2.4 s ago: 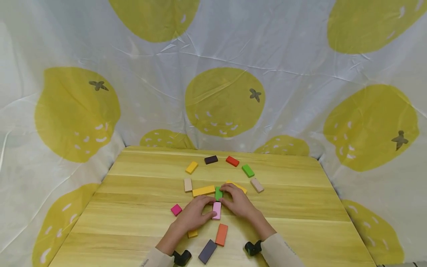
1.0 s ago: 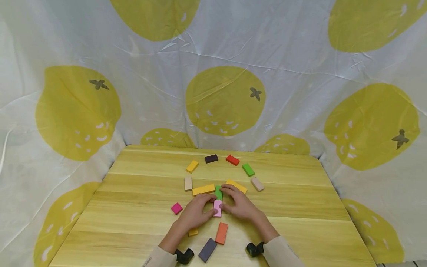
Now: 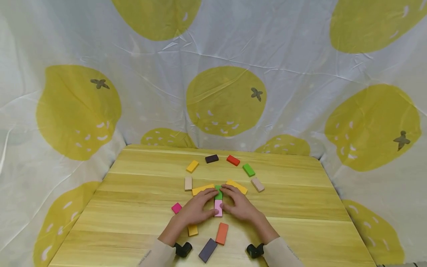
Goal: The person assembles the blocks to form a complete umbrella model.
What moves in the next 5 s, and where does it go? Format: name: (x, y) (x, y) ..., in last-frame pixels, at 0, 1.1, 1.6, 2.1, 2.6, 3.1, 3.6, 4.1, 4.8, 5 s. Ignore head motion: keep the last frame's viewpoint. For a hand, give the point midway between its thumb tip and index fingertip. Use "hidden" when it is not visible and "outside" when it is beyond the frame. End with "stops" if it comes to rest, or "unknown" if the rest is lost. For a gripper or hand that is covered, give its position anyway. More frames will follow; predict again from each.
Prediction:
orange block: (222, 233) (222, 233) (222, 233) (222, 234) (221, 230) (218, 228) stops
right hand: (216, 197) (219, 204) (218, 224) (218, 236) (217, 235) (213, 233) (213, 230) (213, 229) (214, 227) (214, 225)

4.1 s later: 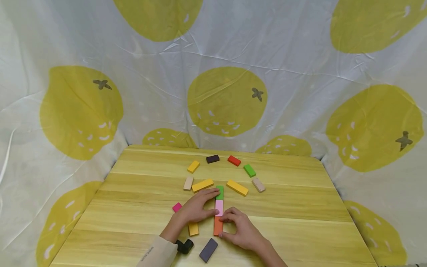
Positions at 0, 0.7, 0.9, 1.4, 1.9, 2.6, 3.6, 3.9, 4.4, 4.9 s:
long yellow block: (238, 188) (238, 188) (238, 188) (238, 188) (238, 188) (237, 188) (236, 185) (234, 184) (230, 183) (229, 184)
right hand: (214, 229) (214, 227) (215, 225) (216, 222) (220, 211) (229, 189) (229, 184) (227, 183) (223, 184) (222, 185)

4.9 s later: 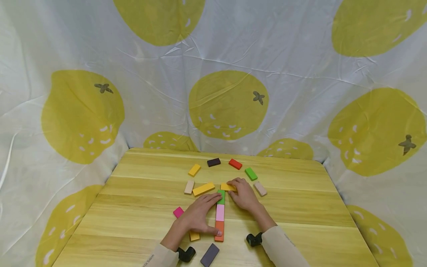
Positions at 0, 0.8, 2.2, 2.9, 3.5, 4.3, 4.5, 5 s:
right hand: (223, 188) (223, 189) (218, 206) (218, 205) unknown

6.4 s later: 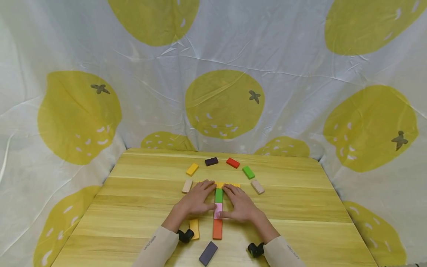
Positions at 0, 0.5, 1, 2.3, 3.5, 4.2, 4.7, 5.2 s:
plain wooden block: (258, 187) (258, 187) (258, 187) (257, 187) (246, 187) (245, 184) stops
left hand: (212, 196) (216, 206) unknown
right hand: (215, 200) (220, 197) (220, 197) (250, 187) (240, 186) stops

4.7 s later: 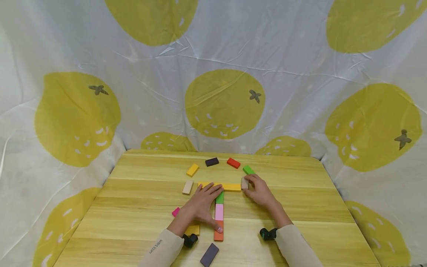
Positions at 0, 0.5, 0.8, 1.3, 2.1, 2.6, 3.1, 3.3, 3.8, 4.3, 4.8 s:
green block: (249, 171) (249, 171) (249, 171) (249, 171) (249, 172) (249, 172) (244, 170) (244, 170) (241, 169) stops
right hand: (239, 184) (239, 185) (239, 185) (238, 185) (246, 173) (245, 174) (241, 172) (240, 172) stops

